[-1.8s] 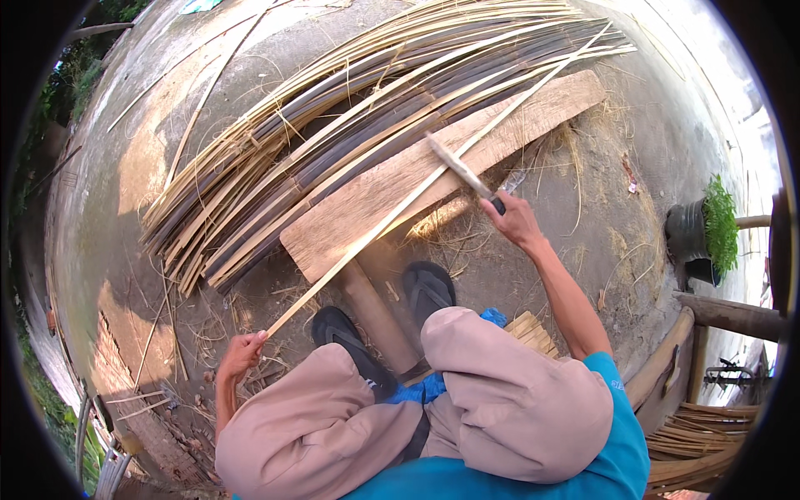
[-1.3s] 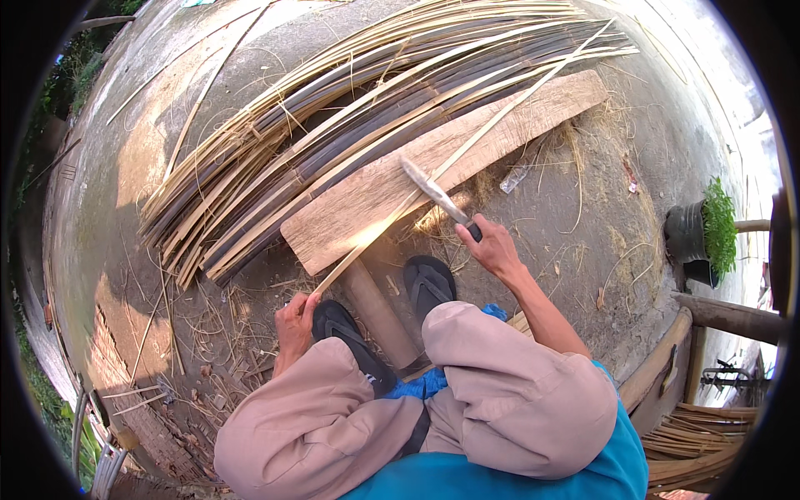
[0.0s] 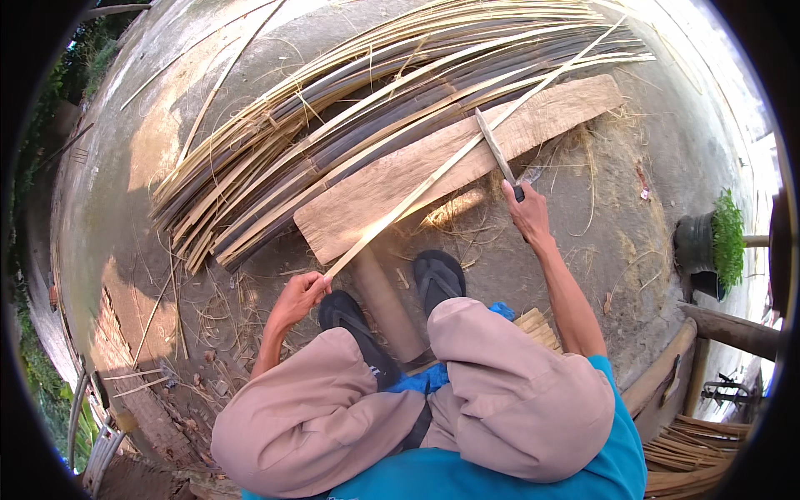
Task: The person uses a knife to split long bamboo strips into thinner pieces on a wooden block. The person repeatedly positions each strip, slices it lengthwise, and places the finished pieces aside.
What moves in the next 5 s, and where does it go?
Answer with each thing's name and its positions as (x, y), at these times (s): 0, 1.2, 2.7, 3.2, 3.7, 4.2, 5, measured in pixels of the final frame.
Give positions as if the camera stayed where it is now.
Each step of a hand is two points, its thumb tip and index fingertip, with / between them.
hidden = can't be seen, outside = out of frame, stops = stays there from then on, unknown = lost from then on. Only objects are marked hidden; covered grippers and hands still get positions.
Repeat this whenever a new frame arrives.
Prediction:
large knife with black handle: (499, 155) (452, 184) (503, 157) (535, 143) (357, 277) (333, 279) (385, 216)
long thin bamboo strip: (475, 141) (473, 137) (478, 136) (474, 135) (464, 133) (447, 132) (445, 139)
left hand: (329, 279)/(326, 292) (350, 272)/(348, 285) (345, 260)/(344, 283) (339, 268)/(343, 287) (396, 121)/(368, 136) (438, 144)/(427, 148) (445, 142)/(437, 147)
right hand: (504, 184)/(518, 199) (469, 215)/(486, 225) (492, 190)/(503, 210) (528, 164)/(535, 189) (400, 297)/(410, 277) (393, 306)/(390, 300) (399, 260)/(401, 256)

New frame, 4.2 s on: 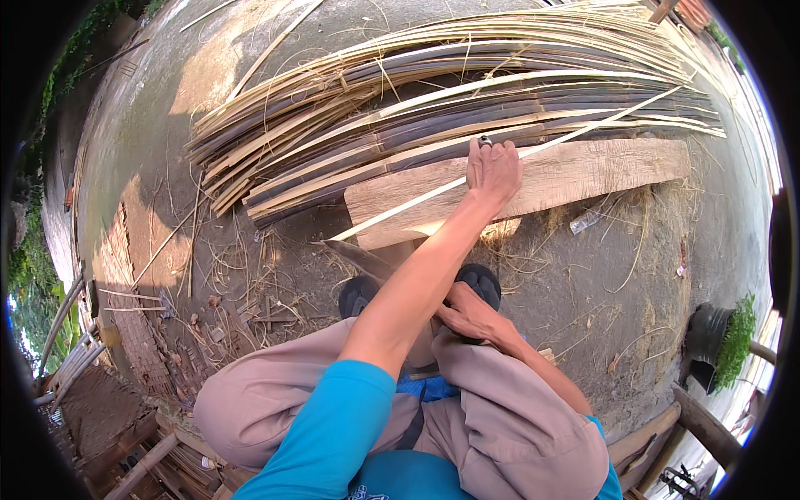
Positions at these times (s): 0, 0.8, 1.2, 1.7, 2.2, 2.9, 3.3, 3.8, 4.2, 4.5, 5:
large knife with black handle: (372, 265) (442, 214) (411, 230) (432, 220) (362, 307) (381, 272) (452, 210) (417, 239) (445, 219) (413, 233) (444, 219)
left hand: (517, 160)/(504, 160) (524, 160)/(514, 162) (529, 160)/(519, 161) (527, 158)/(518, 161) (528, 157)/(519, 157) (529, 156)/(527, 159) (524, 167)/(523, 168) (525, 171)/(525, 173) (529, 168)/(529, 171) (527, 165)/(523, 162) (521, 159)/(522, 148)
right hand: (426, 311)/(423, 302) (442, 264)/(445, 259) (418, 287)/(423, 272) (434, 272)/(441, 262) (399, 324)/(401, 307) (415, 292)/(419, 274) (448, 266)/(453, 257) (422, 289)/(429, 278) (426, 276)/(428, 275) (422, 294)/(425, 276) (437, 274)/(443, 264)

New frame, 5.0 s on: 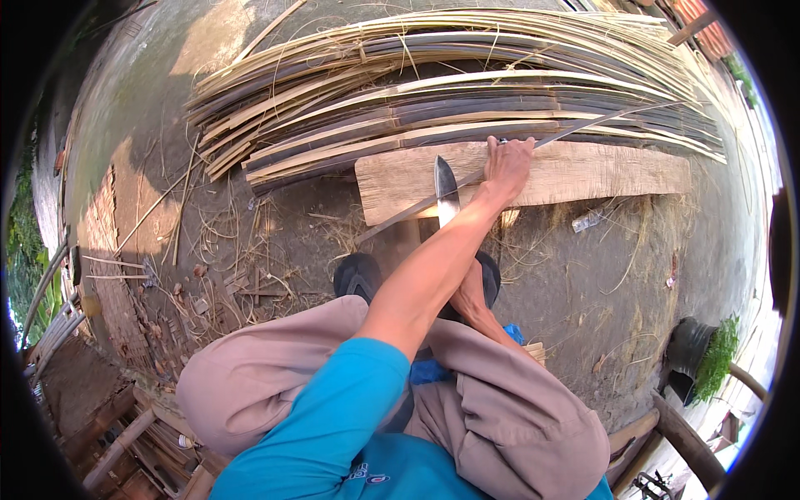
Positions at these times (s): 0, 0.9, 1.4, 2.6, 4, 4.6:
large knife with black handle: (448, 203) (399, 221) (601, 216) (467, 226) (551, 184) (594, 190)
long thin bamboo strip: (539, 144) (539, 149) (542, 148) (544, 158) (544, 167) (513, 181)
left hand: (529, 150)/(530, 140) (532, 171)/(527, 145) (389, 191)/(387, 166) (377, 241)/(362, 261) (362, 241)/(348, 247) (270, 292)/(262, 296)
right hand: (437, 257)/(443, 248) (421, 272)/(424, 260) (589, 236)/(583, 233) (482, 260)/(501, 264) (538, 219)/(542, 239) (588, 212)/(587, 234)

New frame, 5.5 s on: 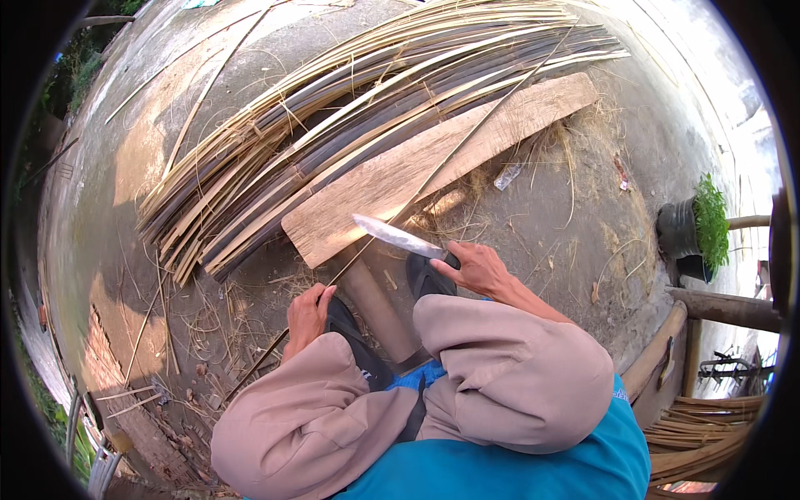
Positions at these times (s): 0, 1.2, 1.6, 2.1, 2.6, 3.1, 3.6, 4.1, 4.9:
large knife with black handle: (408, 241) (419, 210) (427, 203) (467, 163) (381, 253) (431, 177) (397, 228) (374, 266) (456, 159)
long thin bamboo strip: (431, 177) (433, 164) (423, 176) (421, 181) (429, 173) (412, 177) (410, 180) (423, 173) (426, 174)
left hand: (331, 288)/(322, 299) (344, 278)/(342, 266) (327, 304)/(325, 293) (292, 348)/(292, 344) (317, 284)/(316, 300) (309, 303)/(309, 317) (286, 340)/(286, 354) (320, 300)/(316, 321) (317, 293)/(320, 308)
right hand: (434, 264)/(456, 255) (434, 249)/(453, 249) (452, 221)/(471, 228) (479, 189)/(494, 205) (418, 257)/(438, 251) (444, 209)/(462, 220) (426, 236)/(449, 234) (411, 271)/(432, 265) (464, 187)/(479, 205)

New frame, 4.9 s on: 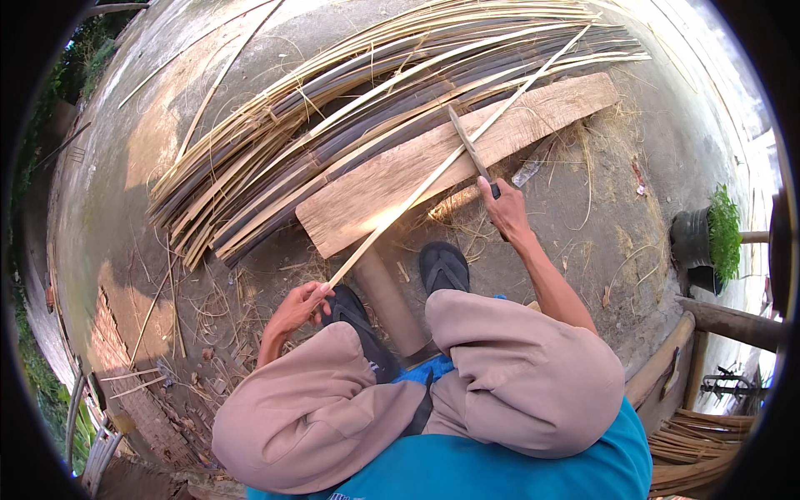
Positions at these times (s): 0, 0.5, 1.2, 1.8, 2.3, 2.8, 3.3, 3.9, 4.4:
large knife with black handle: (474, 152) (523, 140) (466, 161) (409, 237) (418, 214) (529, 148) (442, 192) (428, 213) (558, 137)
long thin bamboo strip: (442, 166) (427, 186) (427, 192) (435, 179) (442, 177) (429, 189) stops
left hand: (327, 283)/(330, 298) (301, 304)/(302, 324) (322, 265)/(330, 277) (321, 282)/(312, 306) (324, 278)/(313, 303) (273, 318)/(264, 340) (340, 267)/(333, 279) (300, 311)/(294, 325) (276, 337)/(276, 337)
right hand: (481, 182)/(495, 201) (518, 166)/(526, 187) (472, 191)/(483, 212) (463, 213)/(484, 221) (452, 227)/(471, 229) (524, 176)/(534, 193) (453, 229)/(474, 229) (466, 217)/(488, 220) (541, 154)/(544, 177)

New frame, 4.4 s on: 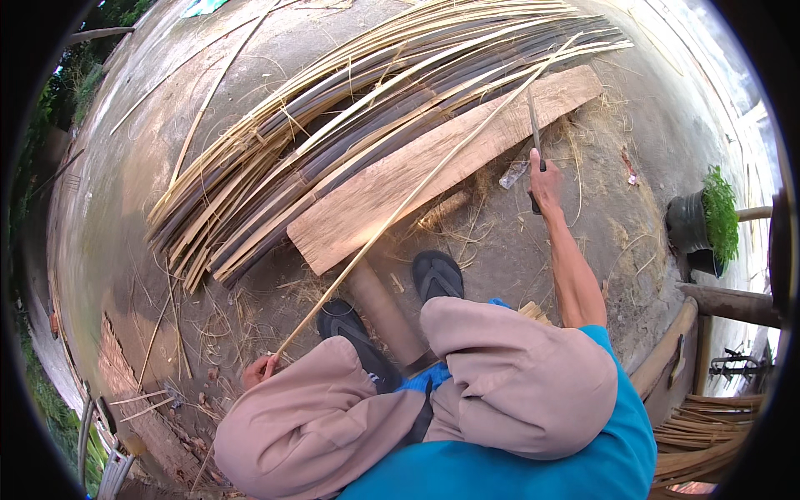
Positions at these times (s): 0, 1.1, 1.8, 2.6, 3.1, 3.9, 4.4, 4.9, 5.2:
large knife with black handle: (536, 135) (458, 163) (383, 234) (457, 163) (438, 185) (492, 143) (391, 252) (464, 167) (478, 159)
long thin bamboo strip: (410, 200) (397, 203) (389, 204) (389, 202) (388, 200) (390, 221) (395, 212) (396, 213) (380, 223)
left hand: (276, 357)/(277, 358) (311, 309)/(311, 306) (318, 295)/(310, 306) (320, 289)/(311, 302) (291, 322)/(284, 331) (279, 367)/(273, 359) (330, 298)/(329, 282) (319, 305)/(318, 289) (286, 342)/(285, 325)
right hand: (520, 154)/(526, 176) (462, 198)/(479, 215) (409, 256)/(431, 258) (462, 193)/(480, 212) (462, 204)/(485, 214) (504, 162)/(522, 179) (426, 261)/(445, 261) (467, 199)/(483, 218) (486, 189)/(498, 208)

